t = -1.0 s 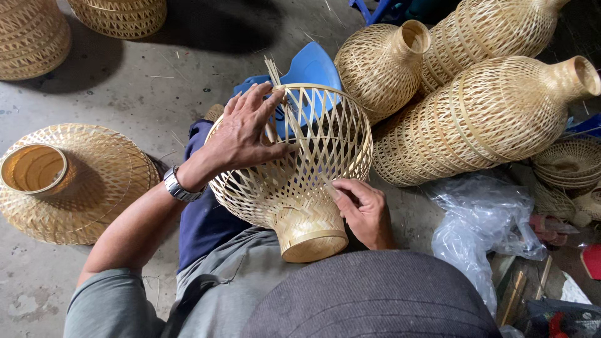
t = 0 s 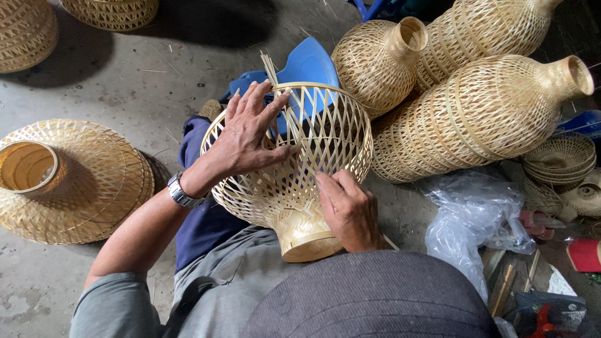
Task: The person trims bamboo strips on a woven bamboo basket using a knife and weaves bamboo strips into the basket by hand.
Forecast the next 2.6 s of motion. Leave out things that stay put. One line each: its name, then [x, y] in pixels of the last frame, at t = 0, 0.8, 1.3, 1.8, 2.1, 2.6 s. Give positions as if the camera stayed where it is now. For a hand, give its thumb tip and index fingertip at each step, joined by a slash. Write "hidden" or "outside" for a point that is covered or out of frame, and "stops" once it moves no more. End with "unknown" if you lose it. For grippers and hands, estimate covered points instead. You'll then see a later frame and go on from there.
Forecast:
long thin bamboo strip: [387, 239] [318, 173] [378, 189] [376, 162] [371, 163] [419, 202]
left hand: [294, 154]/[286, 96] [305, 166]/[308, 156] [291, 155]/[297, 152] [291, 157]/[296, 150] [291, 156]/[298, 148] [281, 140]/[296, 111]
right hand: [318, 186]/[318, 174] [320, 181]/[321, 171] [405, 201]/[402, 197] [429, 174]/[439, 161] [433, 171]/[439, 159] [586, 217]/[591, 201]

